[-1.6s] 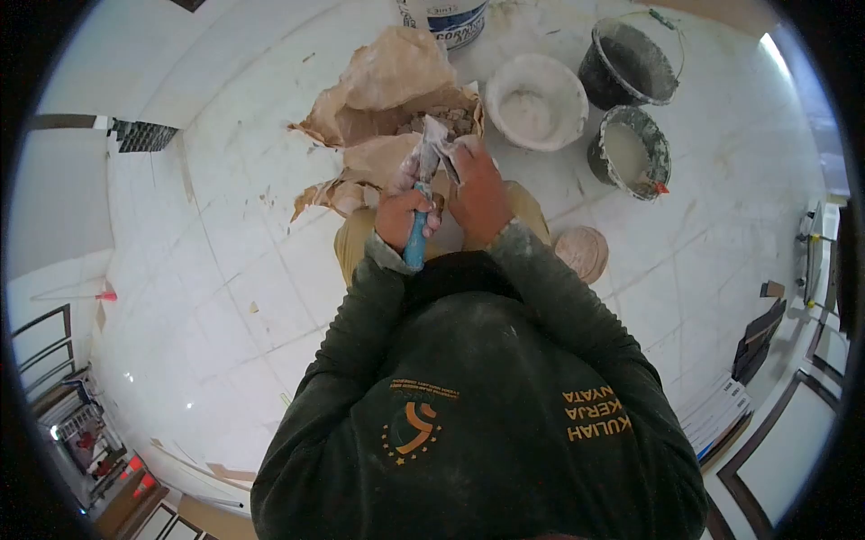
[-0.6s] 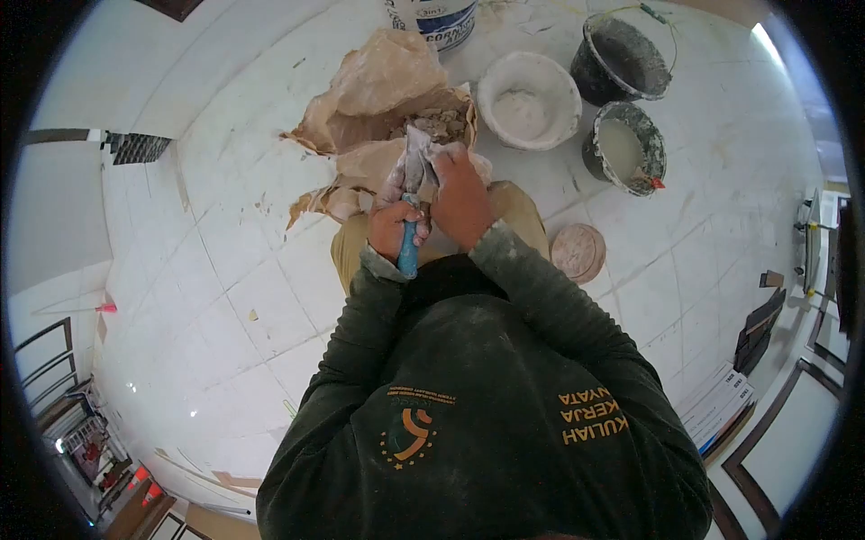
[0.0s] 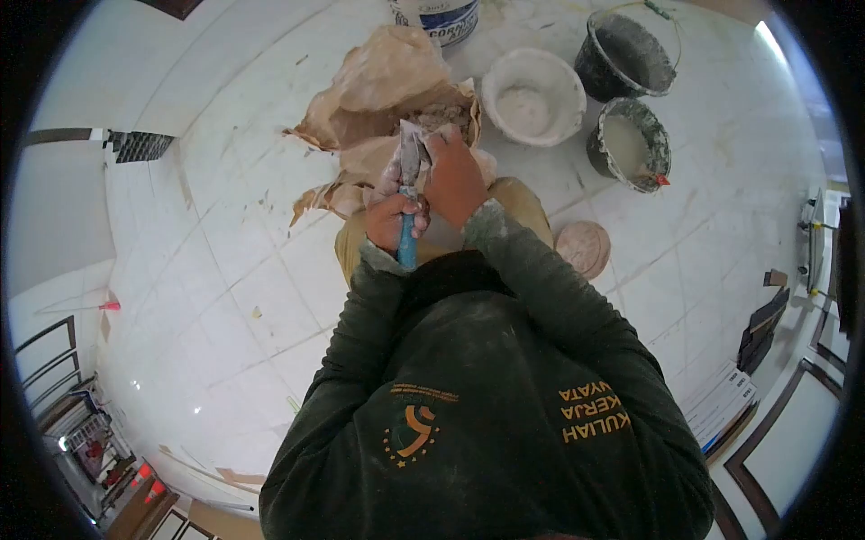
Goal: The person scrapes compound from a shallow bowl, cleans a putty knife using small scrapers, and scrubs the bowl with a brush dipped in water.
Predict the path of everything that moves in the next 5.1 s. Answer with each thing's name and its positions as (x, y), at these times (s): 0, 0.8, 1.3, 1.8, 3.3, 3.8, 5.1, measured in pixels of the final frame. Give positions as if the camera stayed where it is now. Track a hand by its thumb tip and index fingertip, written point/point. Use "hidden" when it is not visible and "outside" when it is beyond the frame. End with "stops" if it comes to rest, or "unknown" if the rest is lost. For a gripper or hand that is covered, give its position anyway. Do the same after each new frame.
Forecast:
blue-handled putty knife: (408, 193) (408, 192) (407, 195) (407, 195) (430, 186) (427, 190) (423, 190)
small flat metal scraper: (427, 151) (426, 149) (424, 156) (419, 152) (447, 189) (434, 185) (431, 145)
left hand: (408, 206)/(409, 153) (408, 204)/(412, 152) (410, 206)/(416, 156) (409, 205)/(415, 154) (441, 200)/(439, 158) (431, 206)/(434, 164) (423, 207)/(425, 167)
right hand: (436, 174)/(429, 151) (429, 173)/(427, 148) (428, 172)/(425, 148) (422, 168)/(417, 145) (463, 200)/(446, 171) (446, 196)/(437, 171) (428, 169)/(430, 148)

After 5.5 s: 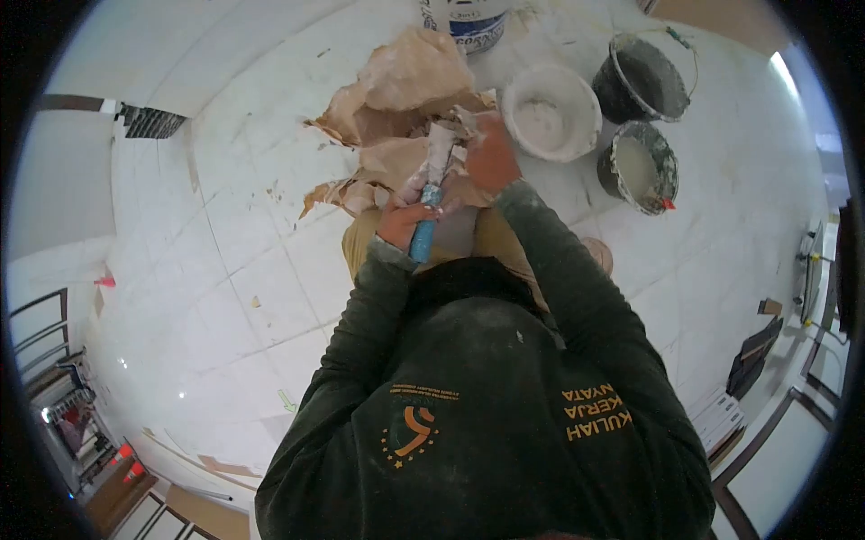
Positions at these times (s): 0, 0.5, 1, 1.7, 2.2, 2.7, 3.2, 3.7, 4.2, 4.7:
blue-handled putty knife: (432, 190) (423, 188) (424, 193) (423, 199) (435, 211) (420, 199) (426, 197) (419, 190) (420, 193) (428, 189)
small flat metal scraper: (465, 124) (454, 156) (435, 178) (437, 171) (450, 164) (488, 121) (475, 145) (495, 162) (476, 135) (465, 152)
left hand: (433, 203)/(437, 165) (428, 187)/(432, 156) (432, 190)/(429, 146) (429, 198)/(430, 158) (438, 207)/(447, 168) (426, 196)/(434, 150) (427, 192)/(439, 156) (424, 187)/(434, 151) (427, 189)/(433, 157) (433, 181)/(436, 150)
right hand: (466, 141)/(472, 122) (458, 171)/(454, 143) (438, 187)/(429, 158) (442, 177)/(436, 156) (450, 165)/(445, 138) (485, 128)/(484, 126) (473, 141)/(479, 137) (486, 169)/(489, 158) (477, 148)/(477, 125) (469, 171)/(465, 139)

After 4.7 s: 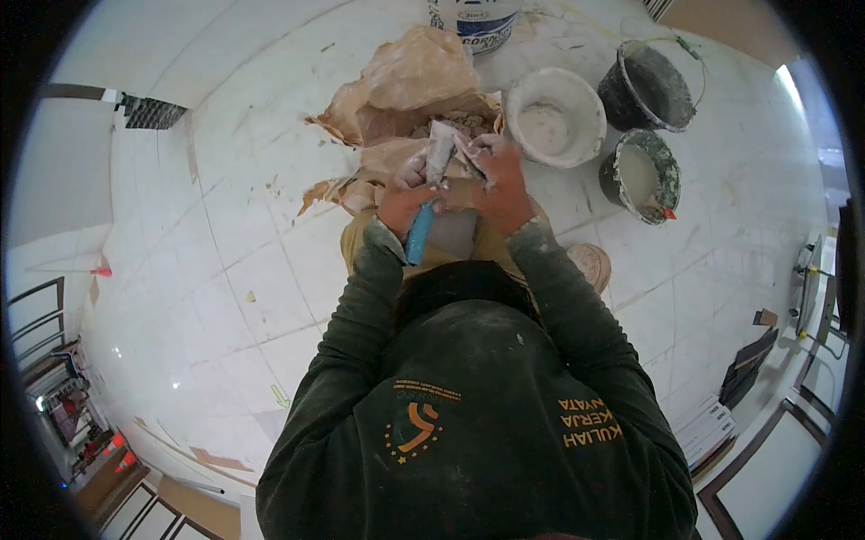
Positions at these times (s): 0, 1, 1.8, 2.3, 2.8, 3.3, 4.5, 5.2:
blue-handled putty knife: (430, 193) (428, 197) (429, 205) (480, 226) (506, 235) (488, 288) (466, 320) (466, 326)
small flat metal scraper: (469, 157) (443, 172) (472, 184) (552, 210) (564, 234) (557, 273) (531, 299) (517, 286)
left hand: (436, 185)/(440, 153) (434, 189)/(441, 151) (435, 200)/(447, 153) (490, 214)/(503, 197) (520, 223)/(528, 210) (510, 273)/(519, 261) (487, 315)/(498, 287) (484, 314)/(498, 286)
right hand: (472, 176)/(469, 143) (445, 185)/(441, 156) (475, 196)/(470, 160) (549, 216)/(548, 192) (563, 237)/(564, 215) (551, 287)/(545, 266) (528, 310)/(518, 291) (516, 298)/(506, 278)

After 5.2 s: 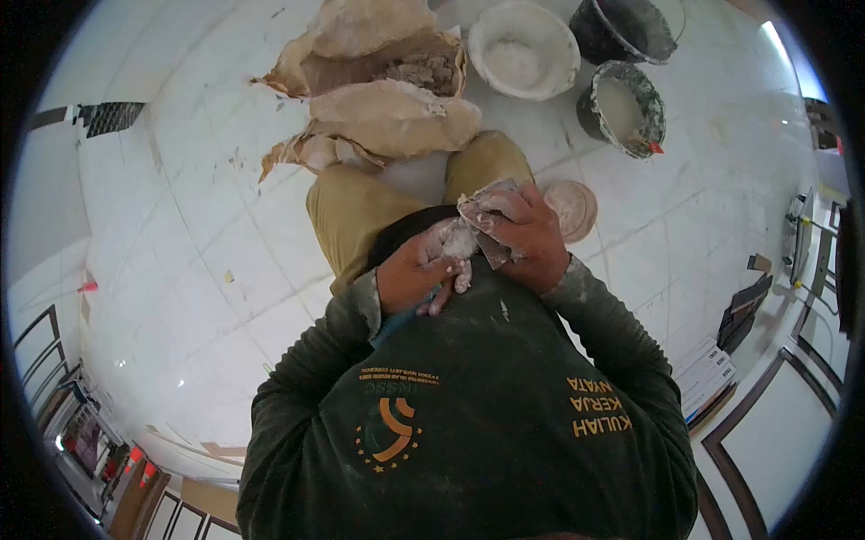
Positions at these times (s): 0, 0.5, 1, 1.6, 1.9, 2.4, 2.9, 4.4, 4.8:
blue-handled putty knife: (435, 274) (426, 263) (419, 265) (413, 253) (409, 252) (392, 249) (389, 219) (371, 168) (371, 164)
small flat metal scraper: (489, 223) (498, 233) (481, 224) (455, 210) (447, 204) (463, 183) (418, 216) (403, 140) (386, 131)
left hand: (454, 259)/(469, 226) (442, 245)/(456, 221) (441, 243)/(450, 219) (430, 223)/(437, 205) (426, 225)/(433, 213) (404, 230)/(408, 198) (407, 241)/(408, 189) (389, 178)/(390, 134) (386, 178)/(391, 136)
right hand: (490, 238)/(475, 215) (493, 241)/(476, 220) (477, 238)/(461, 211) (455, 222)/(435, 187) (452, 217)/(435, 196) (462, 182)/(447, 154) (425, 232)/(397, 201) (391, 141)/(376, 108) (385, 145)/(364, 107)

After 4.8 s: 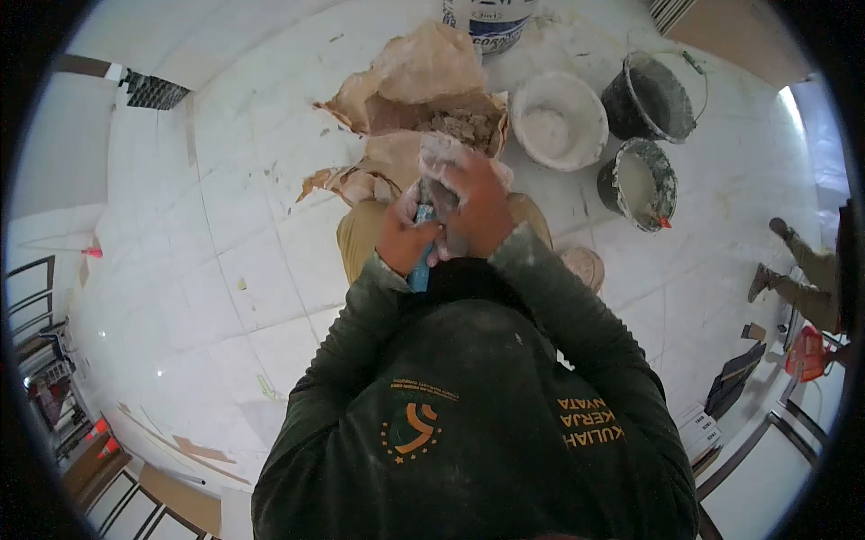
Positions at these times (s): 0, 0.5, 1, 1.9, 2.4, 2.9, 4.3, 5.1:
blue-handled putty knife: (426, 212) (423, 199) (436, 206) (423, 184) (435, 168) (425, 163) (429, 154) (422, 173)
small flat metal scraper: (445, 186) (514, 137) (499, 135) (498, 127) (470, 148) (508, 111) (515, 135) (495, 127)
left hand: (438, 228)/(447, 191) (426, 199)/(441, 179) (436, 194)/(448, 210) (418, 163)/(437, 195) (440, 153)/(432, 125) (439, 160)/(431, 143) (432, 161)/(431, 131) (428, 176)/(421, 152)
right hand: (440, 198)/(430, 161) (505, 151)/(501, 126) (495, 147)/(487, 128) (497, 137)/(499, 118) (467, 161)/(470, 135) (512, 110)/(509, 112) (508, 135)/(507, 114) (499, 132)/(507, 127)

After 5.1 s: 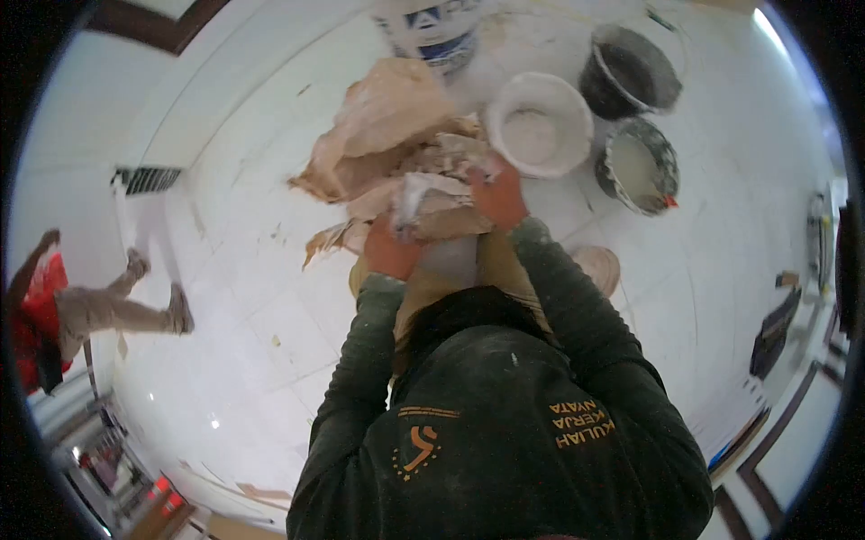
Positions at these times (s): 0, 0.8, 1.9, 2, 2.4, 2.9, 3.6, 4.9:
blue-handled putty knife: (404, 227) (466, 234) (424, 266) (434, 228) (507, 224) (534, 213) (492, 201) (442, 192)
small flat metal scraper: (468, 157) (564, 212) (577, 202) (577, 202) (577, 202) (577, 202) (577, 202) hidden
shallow pink bowl: (595, 271) (595, 271) (621, 228) (618, 205) (596, 173) (605, 170) (557, 148) (475, 117)
paintbrush with red-tipped handle: (661, 197) (661, 197) (661, 197) (661, 197) (661, 197) (661, 197) (653, 180) (563, 135)
left hand: (410, 228)/(398, 205) (457, 207)/(454, 186) (436, 220)/(434, 219) (441, 190)/(439, 184) (496, 174)/(510, 180) (550, 184)/(547, 182) (498, 151)/(504, 155) (433, 163)/(426, 139)
right hand: (468, 167)/(478, 157) (569, 230)/(580, 234) (625, 264)/(621, 259) (622, 245)/(616, 241) (595, 223)/(590, 218) (598, 222)/(593, 220) (653, 176)/(653, 182) (602, 158)/(593, 153)

